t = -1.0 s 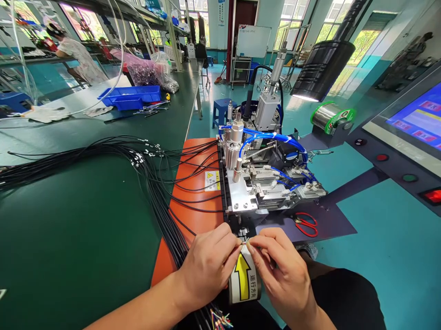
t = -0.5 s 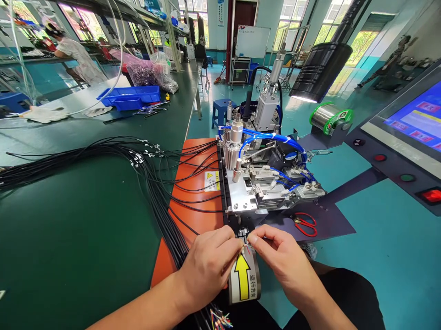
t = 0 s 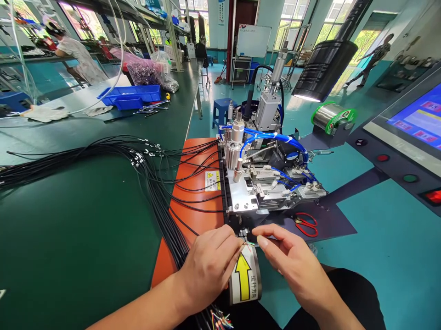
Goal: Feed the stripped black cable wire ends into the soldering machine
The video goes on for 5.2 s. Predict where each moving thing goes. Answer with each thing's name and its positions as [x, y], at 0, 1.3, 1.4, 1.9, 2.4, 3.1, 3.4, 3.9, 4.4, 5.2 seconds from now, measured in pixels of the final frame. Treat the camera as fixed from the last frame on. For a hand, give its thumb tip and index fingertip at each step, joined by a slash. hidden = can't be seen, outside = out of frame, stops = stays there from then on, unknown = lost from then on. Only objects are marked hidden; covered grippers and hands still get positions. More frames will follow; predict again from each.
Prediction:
black cable with stripped ends: [183, 223] [184, 219] stops
left hand: [241, 247]/[242, 253] [239, 245]/[249, 239] [238, 243]/[248, 239] [238, 238]/[248, 237] stops
right hand: [258, 236]/[252, 234] [254, 233]/[250, 244] [256, 231]/[251, 241] [253, 226]/[250, 234] [253, 225]/[250, 234] [254, 227]/[251, 236] [253, 227]/[251, 237] [255, 231]/[251, 237] [253, 226]/[251, 234] [252, 233]/[251, 242]

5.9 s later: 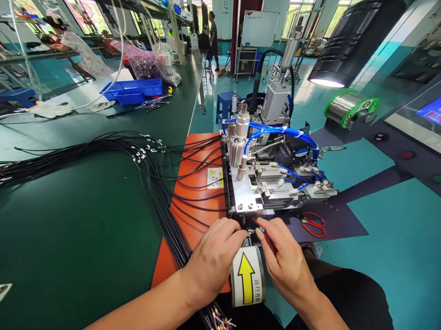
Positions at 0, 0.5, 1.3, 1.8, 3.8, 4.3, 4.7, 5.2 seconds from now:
black cable with stripped ends: hidden hidden hidden hidden [207, 250] [189, 223] [188, 226] [188, 227]
left hand: [242, 241]/[249, 241] [243, 243]/[250, 240] [232, 235]/[231, 244] [226, 234]/[233, 240] [203, 245]/[205, 258] [248, 250]/[253, 247] [246, 247]/[250, 248] [243, 247]/[249, 246]
right hand: [261, 233]/[252, 222] [259, 230]/[253, 230] [255, 225]/[254, 236] [257, 225]/[254, 236] [237, 291]/[233, 289] [259, 251]/[256, 242] [266, 252]/[262, 242] [266, 249]/[258, 241]

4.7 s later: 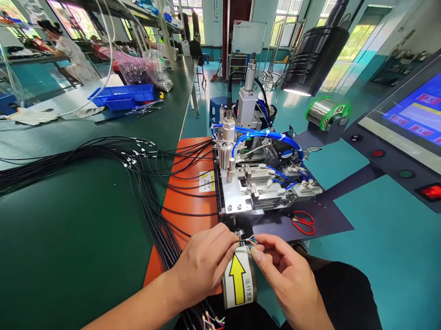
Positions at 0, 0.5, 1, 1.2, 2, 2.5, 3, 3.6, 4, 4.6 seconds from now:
right hand: [256, 251]/[253, 241] [255, 248]/[248, 241] [258, 249]/[251, 242] [259, 252]/[251, 245] [256, 256]/[247, 243] [247, 251]/[239, 253] [254, 236]/[247, 244] [251, 231]/[248, 241] stops

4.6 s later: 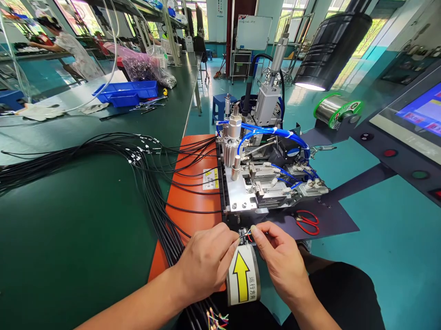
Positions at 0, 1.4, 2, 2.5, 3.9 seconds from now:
left hand: [237, 243]/[242, 245] [230, 239]/[242, 236] [231, 239]/[241, 237] [232, 240]/[242, 237] [233, 243]/[247, 232]

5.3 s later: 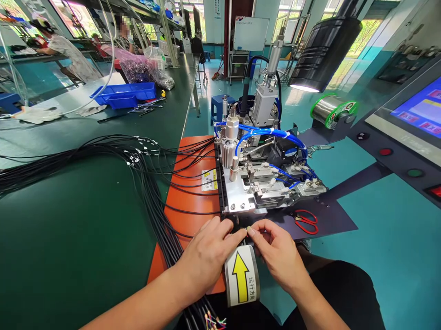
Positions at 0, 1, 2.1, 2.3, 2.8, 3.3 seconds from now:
left hand: [233, 243]/[246, 232] [232, 243]/[246, 233] [231, 240]/[239, 241] [231, 240]/[240, 240] [230, 241]/[240, 239] [227, 239]/[240, 235]

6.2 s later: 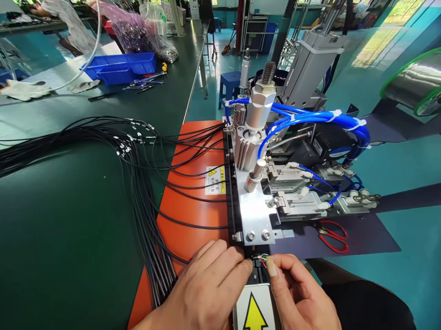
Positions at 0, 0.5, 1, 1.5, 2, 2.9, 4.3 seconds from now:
left hand: [247, 284]/[255, 270] [246, 286]/[255, 270] [248, 286]/[259, 271] [243, 283]/[256, 271] [241, 281]/[255, 271] [239, 278]/[257, 270] [230, 271]/[238, 272]

